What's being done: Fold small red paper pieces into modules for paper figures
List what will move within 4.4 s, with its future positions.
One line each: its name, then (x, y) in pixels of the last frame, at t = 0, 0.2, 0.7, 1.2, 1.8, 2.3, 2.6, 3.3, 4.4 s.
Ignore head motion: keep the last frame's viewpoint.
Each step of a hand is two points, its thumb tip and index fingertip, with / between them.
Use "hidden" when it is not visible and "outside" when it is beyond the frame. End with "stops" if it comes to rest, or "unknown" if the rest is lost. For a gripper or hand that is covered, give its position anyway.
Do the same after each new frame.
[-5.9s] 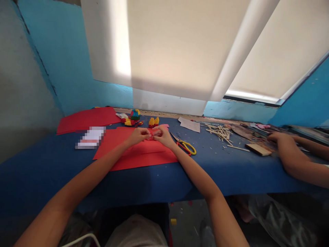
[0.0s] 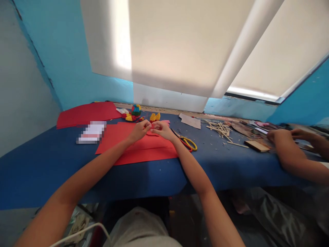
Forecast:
right hand: (152, 130)/(151, 127) (153, 126)/(153, 125) (153, 128)/(152, 128) (153, 125)/(152, 126) (153, 125)/(153, 126) (152, 129)/(151, 129) (153, 127)/(151, 126) (152, 128)/(149, 126) (153, 124)/(153, 124)

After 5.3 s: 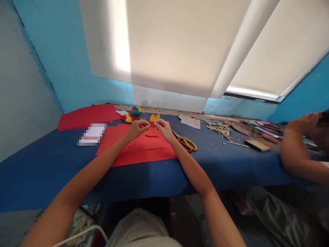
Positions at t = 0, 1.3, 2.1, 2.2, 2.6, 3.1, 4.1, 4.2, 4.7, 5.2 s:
right hand: (154, 123)/(154, 125) (152, 126)/(152, 127) (152, 127)/(151, 127) (152, 127)/(151, 127) (152, 126)/(153, 127) (152, 127)/(152, 127) (151, 128)/(148, 127) (151, 128)/(150, 127) (152, 127)/(153, 123) (152, 127)/(151, 125)

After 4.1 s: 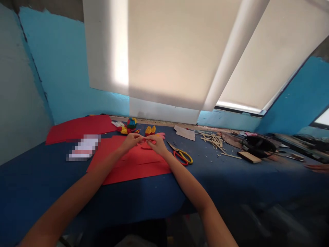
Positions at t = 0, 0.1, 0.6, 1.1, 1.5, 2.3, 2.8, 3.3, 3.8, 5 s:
small folded red paper piece: (144, 138) (146, 137) (146, 136) (147, 137) (147, 137) (147, 136) (148, 137) (152, 134) (151, 137) hidden
small red paper strip: (147, 148) (147, 148) (147, 148) (147, 148) (147, 148) (147, 148) (147, 148) (149, 148) (147, 151) (146, 136)
left hand: (145, 137)/(145, 141) (146, 138)/(144, 143) (146, 135)/(143, 141) (147, 136)/(145, 142) (147, 139)/(147, 138) (147, 138)/(146, 138) (147, 139)/(147, 139) (149, 146)/(148, 147) (146, 152)/(146, 152) (147, 138)/(145, 137)
right hand: (147, 140)/(144, 139) (147, 140)/(146, 139) (148, 139)/(149, 135) (148, 139)/(147, 137) (149, 137)/(148, 137) (149, 138)/(148, 137) (147, 140)/(146, 138) (153, 137)/(151, 134) (152, 135)/(153, 135) (150, 136)/(150, 135)

